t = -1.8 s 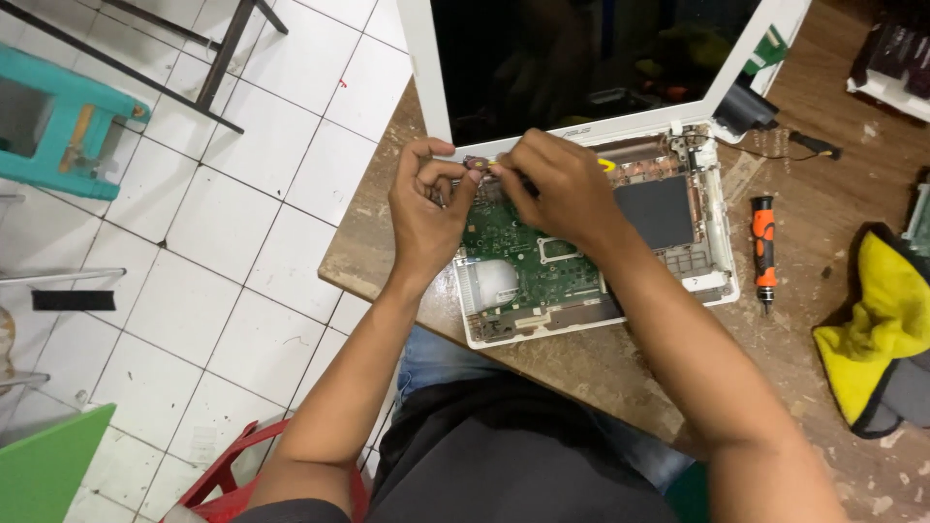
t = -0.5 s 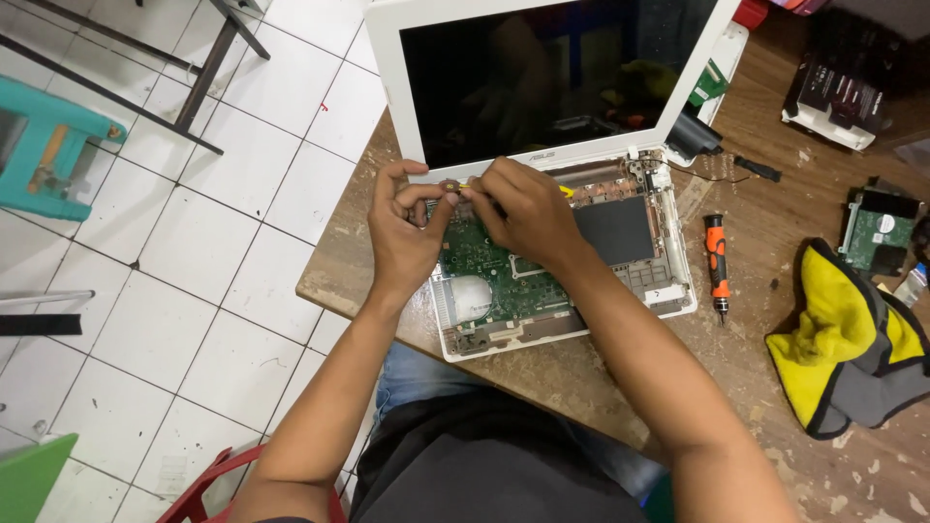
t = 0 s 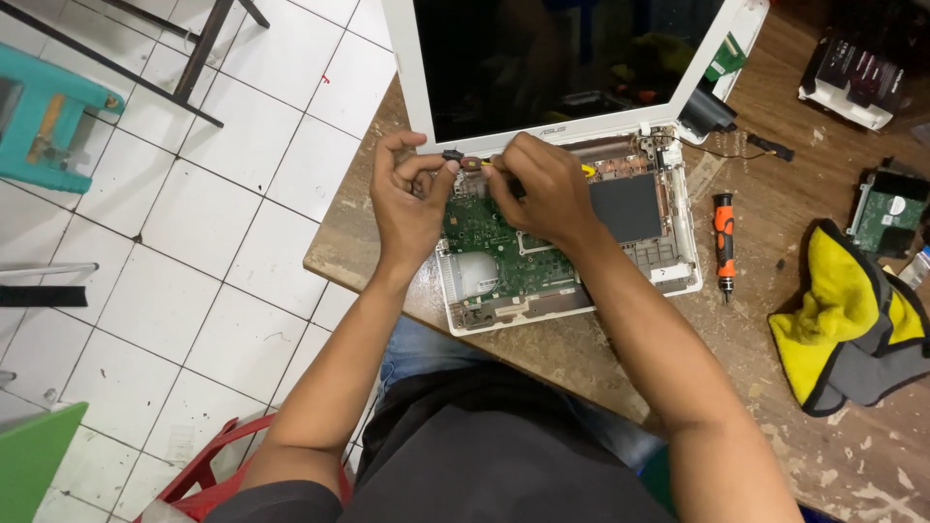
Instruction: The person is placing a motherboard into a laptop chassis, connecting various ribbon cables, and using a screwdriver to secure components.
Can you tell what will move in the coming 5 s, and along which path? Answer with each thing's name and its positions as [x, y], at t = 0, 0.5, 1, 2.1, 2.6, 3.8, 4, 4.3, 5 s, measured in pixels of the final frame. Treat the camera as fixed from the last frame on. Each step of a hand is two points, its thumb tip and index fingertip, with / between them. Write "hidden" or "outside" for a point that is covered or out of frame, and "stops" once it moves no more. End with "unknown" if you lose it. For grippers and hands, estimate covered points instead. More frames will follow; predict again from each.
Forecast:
small black cable connector: [452, 154] [463, 164] [464, 163] [462, 159] [461, 158] [472, 165] stops
left hand: [454, 166]/[425, 143] [465, 171]/[436, 151] [465, 171]/[440, 152] [462, 168]/[440, 151] [459, 165]/[441, 151] [469, 173]/[454, 153] stops

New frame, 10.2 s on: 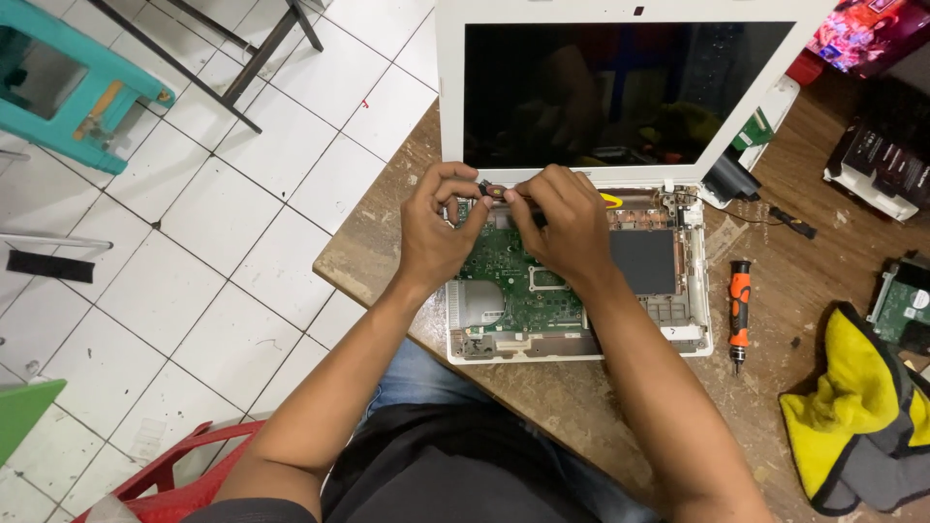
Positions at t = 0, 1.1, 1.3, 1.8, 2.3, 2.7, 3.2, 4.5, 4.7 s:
yellow-handled pry tool: [612, 200] [609, 205] [605, 205] [606, 208] [587, 225] [584, 227] [582, 222] [585, 233] [580, 226]
small black cable connector: [485, 189] [491, 192] [492, 194] [492, 203] [467, 247] [467, 246] [468, 251] [457, 238] [466, 245]
white laptop with exposed motherboard: [580, 196] [580, 196] [580, 196] [580, 196] [561, 223] [556, 227] stops
left hand: [485, 199]/[475, 178] [490, 202]/[490, 182] [491, 206]/[493, 188] [488, 211]/[491, 198] [461, 255]/[462, 236] [461, 252]/[461, 240] [472, 263]/[477, 242] [463, 252]/[451, 225] [469, 258]/[467, 237]
right hand: [508, 191]/[516, 197] [508, 193]/[515, 202] [506, 194]/[512, 203] [504, 206]/[512, 211] [490, 256]/[506, 257] [489, 254]/[505, 257] [477, 241]/[496, 242] [483, 247]/[495, 246] [485, 244]/[494, 243]

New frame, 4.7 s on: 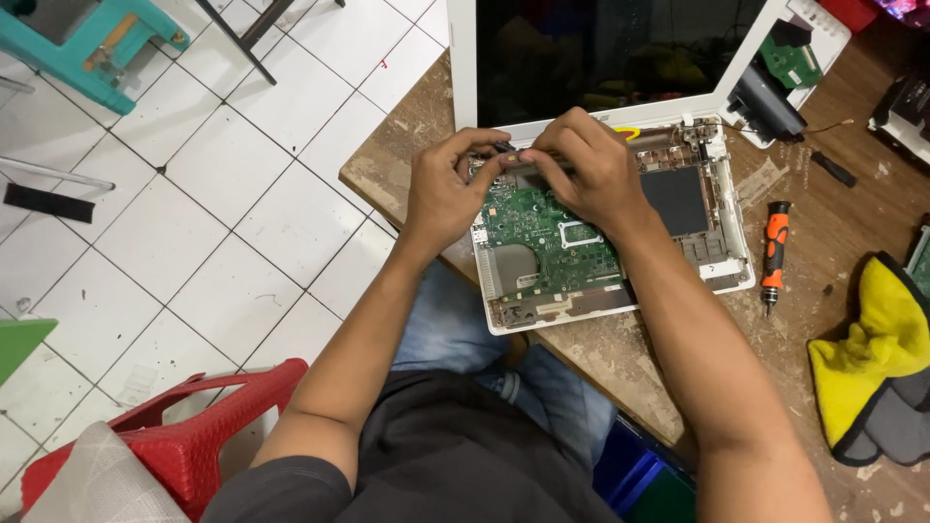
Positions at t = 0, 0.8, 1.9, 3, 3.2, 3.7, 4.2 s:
yellow-handled pry tool: [626, 132] [619, 124] [639, 142] stops
left hand: [505, 163]/[507, 137] [505, 167]/[513, 124] [511, 164]/[513, 122] [512, 166]/[510, 117] [511, 164]/[510, 116] [507, 165]/[512, 120] [504, 165]/[508, 127]

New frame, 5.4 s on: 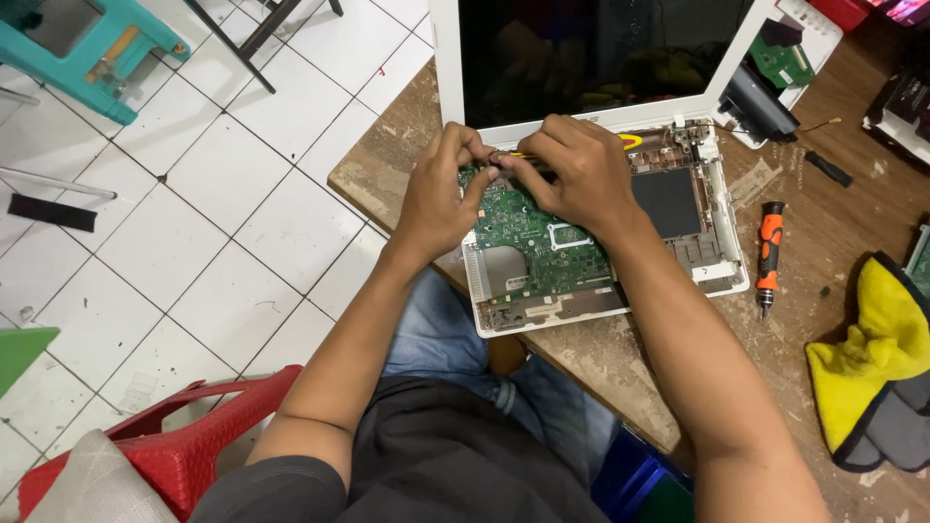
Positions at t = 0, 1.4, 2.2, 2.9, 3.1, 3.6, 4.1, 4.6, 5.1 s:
left hand: [493, 170]/[481, 157] [494, 165]/[471, 165] [495, 174]/[472, 173] [496, 171]/[472, 173] [494, 169]/[469, 169] [490, 161]/[466, 165] [492, 165]/[469, 167] stops

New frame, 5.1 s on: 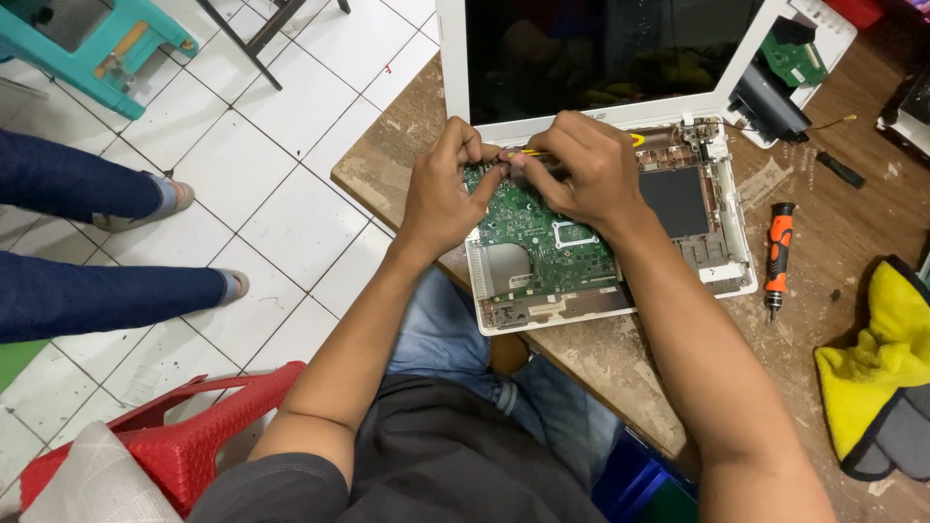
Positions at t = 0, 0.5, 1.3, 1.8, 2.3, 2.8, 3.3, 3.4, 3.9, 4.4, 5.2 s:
yellow-handled pry tool: [636, 139] [644, 145] [632, 143] [642, 145] [636, 140] [640, 141] [624, 142] stops
small black cable connector: [504, 157] [509, 157] [501, 158] [507, 153] [501, 150] [486, 138] stops
left hand: [505, 168]/[479, 161] [503, 171]/[478, 162] [503, 170]/[477, 161] [504, 167]/[476, 161] [500, 163]/[475, 159] [487, 150]/[462, 151] [487, 147]/[459, 146] [487, 147]/[459, 146] stops
right hand: [514, 149]/[531, 152] [516, 140]/[535, 144] [509, 153]/[528, 154] [515, 140]/[534, 143] [512, 147]/[530, 151] [513, 154]/[530, 155] [501, 184]/[531, 185] [501, 183]/[528, 184] [502, 182]/[529, 185] [499, 179]/[525, 180] [493, 178]/[523, 182]

